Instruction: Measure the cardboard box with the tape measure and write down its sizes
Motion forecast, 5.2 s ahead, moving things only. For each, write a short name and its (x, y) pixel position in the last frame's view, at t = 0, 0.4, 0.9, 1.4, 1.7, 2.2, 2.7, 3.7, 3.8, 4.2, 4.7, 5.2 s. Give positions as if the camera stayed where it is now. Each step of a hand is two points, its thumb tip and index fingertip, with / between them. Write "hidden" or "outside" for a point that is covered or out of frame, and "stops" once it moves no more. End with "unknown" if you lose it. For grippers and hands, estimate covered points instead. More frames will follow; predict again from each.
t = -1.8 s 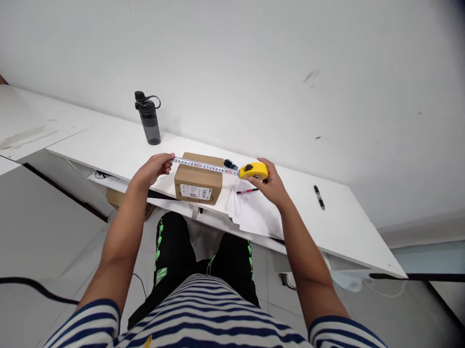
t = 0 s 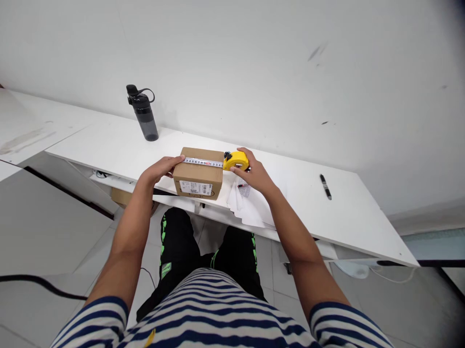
yellow tape measure: (236, 160) (237, 160) (237, 161) (237, 161) (237, 161) (238, 159) (212, 188) (200, 186) (201, 187) (229, 196) (218, 152) (173, 151)
small cardboard box with yellow tape: (199, 173) (199, 173) (199, 173) (199, 173) (199, 173) (199, 173) (199, 173) (199, 173) (199, 173) (199, 173) (187, 168) (195, 180)
left hand: (186, 157)/(186, 167) (186, 156)/(186, 167) (186, 156)/(187, 166) (185, 156)/(187, 166) (186, 156)/(188, 164) (188, 158)/(187, 167) (204, 131)/(199, 138) (215, 152)/(212, 155) unknown
right hand: (232, 169)/(235, 151) (232, 169)/(236, 150) (232, 169)/(236, 152) (232, 169)/(237, 151) (232, 170)/(237, 152) (231, 169)/(237, 151) (211, 199)/(220, 180) (187, 194)/(200, 166) (192, 196)/(201, 168) (211, 205)/(235, 181) (210, 156)/(216, 143) (167, 160)/(177, 146)

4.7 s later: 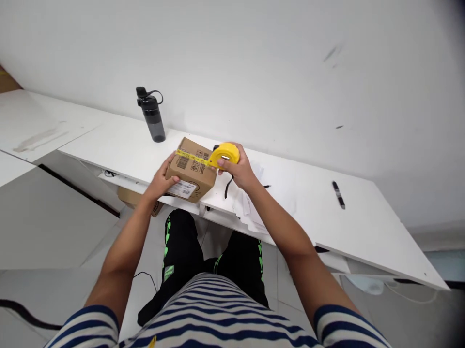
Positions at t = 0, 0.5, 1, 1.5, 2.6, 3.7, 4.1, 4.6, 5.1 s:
yellow tape measure: (225, 156) (180, 153) (194, 157) (235, 164) (238, 164) (242, 165) (227, 155) (228, 153) (254, 215)
small cardboard box with yellow tape: (193, 170) (198, 183) (200, 179) (199, 176) (200, 175) (200, 174) (198, 175) (203, 170) (203, 170)
left hand: (180, 178)/(176, 152) (179, 171)/(174, 158) (177, 171)/(179, 160) (176, 169)/(179, 159) (176, 170)/(180, 157) (177, 169)/(180, 157) (176, 168)/(182, 156) (195, 192)/(180, 163) (258, 226)/(260, 209)
right hand: (217, 160)/(223, 146) (173, 163)/(183, 148) (189, 166)/(185, 148) (230, 174)/(228, 154) (234, 173)/(232, 152) (239, 175)/(239, 153) (219, 167)/(219, 144) (220, 167)/(227, 138) (267, 182)/(265, 176)

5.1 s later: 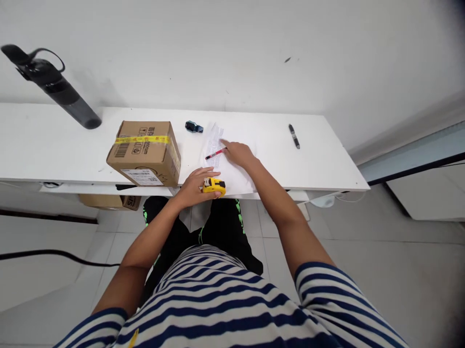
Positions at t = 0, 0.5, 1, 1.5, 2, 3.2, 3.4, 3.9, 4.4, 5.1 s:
yellow tape measure: (214, 186) (209, 183) (210, 185) (210, 186) (210, 185) (205, 191) (184, 201) (112, 131) (160, 141) (139, 134)
small cardboard box with yellow tape: (145, 154) (145, 154) (145, 154) (145, 154) (145, 154) (145, 154) (145, 154) (152, 168) (157, 163) (159, 163)
red and black pen: (217, 153) (233, 159) (232, 161) (233, 161) (234, 161) (228, 161) (214, 162) (209, 170) stops
left hand: (219, 195)/(219, 178) (215, 189)/(215, 177) (216, 191)/(215, 178) (216, 191)/(215, 179) (216, 191)/(214, 180) (213, 197)/(209, 183) (194, 221)/(191, 191) (113, 159)/(91, 138) (128, 161)/(120, 146) (133, 156)/(120, 143)
right hand: (224, 148)/(222, 142) (223, 148)/(219, 161) (215, 156)/(222, 167) (218, 157)/(224, 167) (220, 157)/(226, 168) (225, 155)/(225, 152) (216, 160)/(215, 145) (109, 144)/(106, 117) (151, 155)/(152, 137) (137, 147)/(132, 125)

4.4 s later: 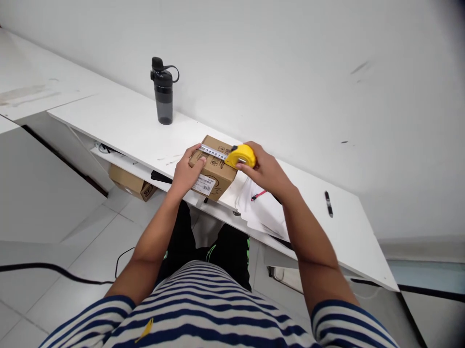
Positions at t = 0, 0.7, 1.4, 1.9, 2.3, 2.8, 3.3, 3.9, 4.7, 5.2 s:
yellow tape measure: (241, 157) (227, 144) (228, 136) (244, 162) (257, 180) (257, 181) (257, 180) (236, 150) (242, 147) (212, 148)
small cardboard box with yellow tape: (213, 169) (217, 170) (221, 173) (222, 171) (226, 171) (226, 171) (226, 171) (221, 175) (222, 172) (220, 178)
left hand: (202, 159)/(201, 145) (214, 158)/(204, 143) (215, 145)/(205, 131) (211, 152)/(225, 145) (211, 150)/(225, 145) (211, 149)/(224, 145) (211, 149)/(224, 145) (211, 150)/(223, 139) (196, 156)/(196, 156) (211, 166)/(196, 144)
right hand: (237, 165)/(238, 151) (225, 153)/(226, 136) (221, 136)/(229, 127) (241, 168)/(247, 153) (253, 186)/(261, 169) (252, 186)/(262, 169) (251, 185)/(262, 169) (231, 154)/(238, 140) (244, 149)/(245, 136) (210, 156)/(208, 136)

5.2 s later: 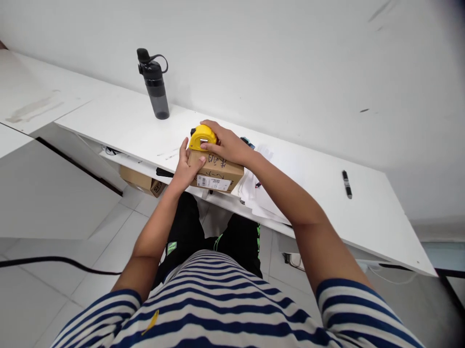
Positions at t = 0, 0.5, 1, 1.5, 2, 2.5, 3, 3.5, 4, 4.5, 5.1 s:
yellow tape measure: (203, 137) (227, 145) (265, 154) (205, 133) (242, 193) (258, 196) (250, 197) stops
small cardboard box with yellow tape: (217, 167) (216, 164) (216, 161) (218, 166) (212, 151) stops
red and black pen: (259, 184) (259, 184) (259, 184) (259, 184) (259, 184) (265, 175) (280, 179) (281, 181) (282, 180) stops
left hand: (205, 156)/(188, 135) (200, 155)/(195, 139) (199, 155)/(195, 138) (206, 149)/(191, 129) (245, 208)/(244, 176) (265, 207)/(266, 194) (256, 205)/(255, 191) stops
right hand: (202, 146)/(198, 125) (227, 154)/(220, 135) (263, 165)/(260, 145) (208, 142)/(205, 121) (255, 209)/(246, 171) (274, 173)/(266, 169) (279, 166)/(266, 177) (268, 172)/(269, 184) (267, 173)/(270, 185) stops

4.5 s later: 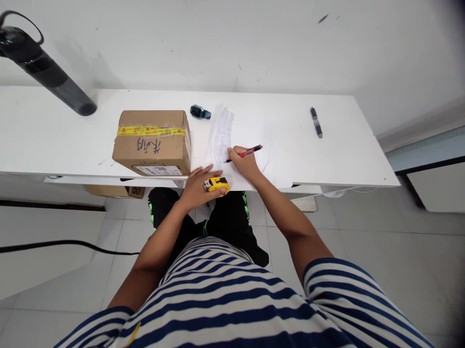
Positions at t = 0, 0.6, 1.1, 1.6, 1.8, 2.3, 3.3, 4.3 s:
yellow tape measure: (218, 184) (218, 184) (217, 184) (217, 187) (214, 189) (168, 173) (199, 126) (163, 167)
red and black pen: (245, 153) (247, 152) (249, 151) (249, 151) (236, 147) (231, 154) stops
left hand: (225, 191)/(224, 175) (225, 191)/(224, 175) (225, 190)/(223, 174) (225, 191)/(222, 175) (224, 199)/(221, 184) (157, 196)/(144, 155) (128, 132)/(135, 146) (161, 116)/(148, 120)
right hand: (229, 149)/(234, 161) (231, 148)/(237, 161) (234, 147)/(238, 160) (240, 140)/(237, 144) (243, 147)/(241, 135) (166, 193)/(176, 160) (197, 139)/(198, 109) (139, 185)/(154, 149)

